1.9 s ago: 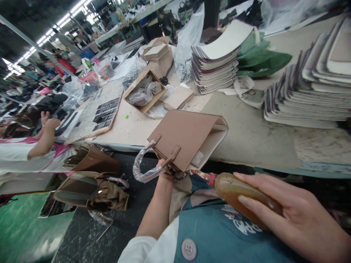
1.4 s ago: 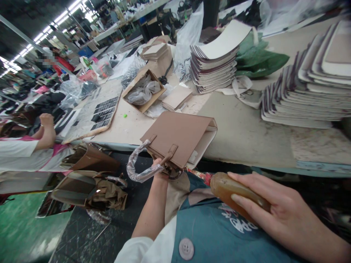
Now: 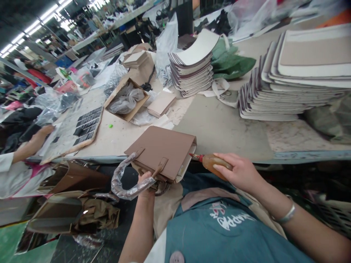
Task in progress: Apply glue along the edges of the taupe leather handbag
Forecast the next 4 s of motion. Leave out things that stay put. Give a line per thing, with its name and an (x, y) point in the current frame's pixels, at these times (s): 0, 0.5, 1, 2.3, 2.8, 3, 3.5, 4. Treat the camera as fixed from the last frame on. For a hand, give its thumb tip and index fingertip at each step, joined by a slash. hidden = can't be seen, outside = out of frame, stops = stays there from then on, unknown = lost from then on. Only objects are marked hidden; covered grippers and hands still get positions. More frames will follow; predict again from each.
taupe leather handbag: (161, 153) (161, 152) (161, 153) (166, 152) (162, 151) (163, 152) (175, 140) (177, 137)
amber glue bottle with red nozzle: (214, 165) (217, 173) (220, 161) (219, 187) (218, 162) (215, 166) (211, 168) (219, 166)
left hand: (148, 171)/(146, 173) (150, 171)/(148, 173) (151, 170)/(144, 178) (154, 169)/(150, 171) (148, 161)/(145, 162) (148, 161)/(146, 160) (165, 122)/(167, 125) (164, 122)/(166, 125)
right hand: (217, 165)/(214, 156) (219, 171)/(213, 162) (222, 160)/(218, 153) (221, 183)/(212, 174) (220, 162)/(217, 154) (217, 164)/(213, 157) (216, 172)/(209, 163) (223, 173)/(217, 161)

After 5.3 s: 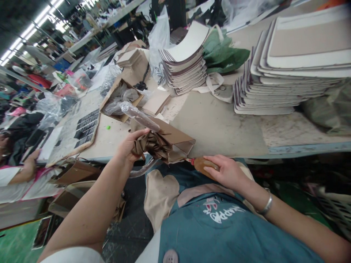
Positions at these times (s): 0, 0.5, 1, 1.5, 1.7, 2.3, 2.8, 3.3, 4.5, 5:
taupe leather handbag: (163, 142) (165, 139) (168, 136) (169, 132) (169, 131) (170, 129) (174, 126) (174, 125) (178, 126) (178, 125)
amber glue bottle with red nozzle: (205, 166) (212, 162) (207, 159) (208, 160) (211, 153) (210, 154) (216, 148) (215, 148) (223, 130) (221, 134)
right hand: (207, 167)/(204, 159) (216, 167)/(212, 155) (214, 164)/(207, 157) (216, 165)/(209, 156) (218, 160)/(213, 150) (216, 157)/(212, 148) (222, 154)/(218, 144) (221, 152)/(216, 143) (234, 140)/(224, 127) (230, 144)/(222, 132)

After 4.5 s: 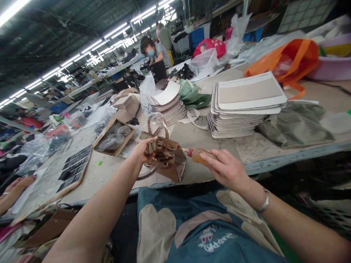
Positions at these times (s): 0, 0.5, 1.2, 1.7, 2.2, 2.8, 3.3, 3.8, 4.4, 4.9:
amber glue bottle with red nozzle: (201, 156) (201, 160) (202, 162) (202, 166) (203, 169) (202, 163) (202, 169) (202, 169) (205, 170) (204, 174)
right hand: (212, 164)/(201, 155) (211, 168)/(202, 158) (209, 168)/(203, 157) (207, 169)/(203, 160) (208, 172)/(205, 162) (205, 166)/(204, 156) (206, 170)/(203, 162) (206, 170)/(203, 160) (206, 171)/(206, 161) (206, 173)/(205, 164)

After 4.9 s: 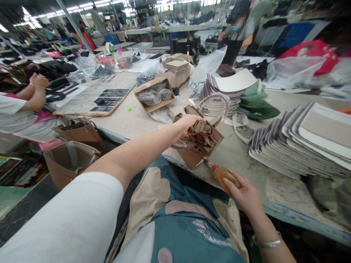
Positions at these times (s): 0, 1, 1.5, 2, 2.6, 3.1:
taupe leather handbag: (199, 138) (196, 139) (189, 127) (186, 145) (185, 148) (186, 149)
amber glue bottle with red nozzle: (224, 178) (232, 184) (269, 193) (264, 182) stops
left hand: (206, 120)/(204, 123) (202, 119)/(200, 125) (173, 133)/(174, 132) (176, 164)/(179, 163) (182, 179)/(187, 172) (160, 171)/(164, 171)
right hand: (227, 179)/(228, 171) (240, 186)/(236, 175) (256, 189)/(261, 184) (261, 194)/(282, 193) (186, 168)/(183, 170) (192, 164)/(192, 166)

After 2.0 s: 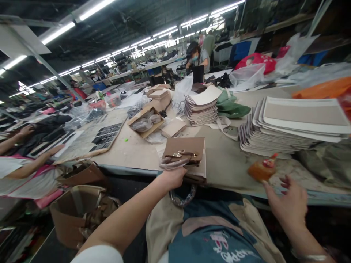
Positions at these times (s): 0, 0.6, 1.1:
left hand: (181, 178)/(183, 177) (190, 192)/(193, 183) (168, 189)/(172, 188)
right hand: (263, 182)/(280, 175) (190, 178)/(189, 182) (194, 173)/(196, 175)

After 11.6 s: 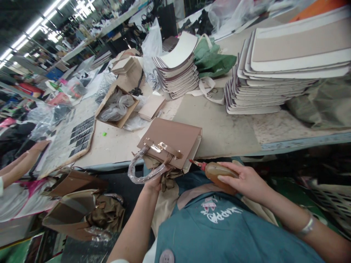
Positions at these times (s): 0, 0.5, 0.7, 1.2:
amber glue bottle with red nozzle: (220, 176) (220, 175) (219, 169) (218, 169)
left hand: (170, 167)/(168, 158) (167, 173)/(165, 160) (166, 173)/(161, 159) (166, 173)/(161, 161)
right hand: (219, 176)/(215, 164) (219, 175)/(216, 165) (219, 169)/(217, 160) (217, 169)/(215, 161)

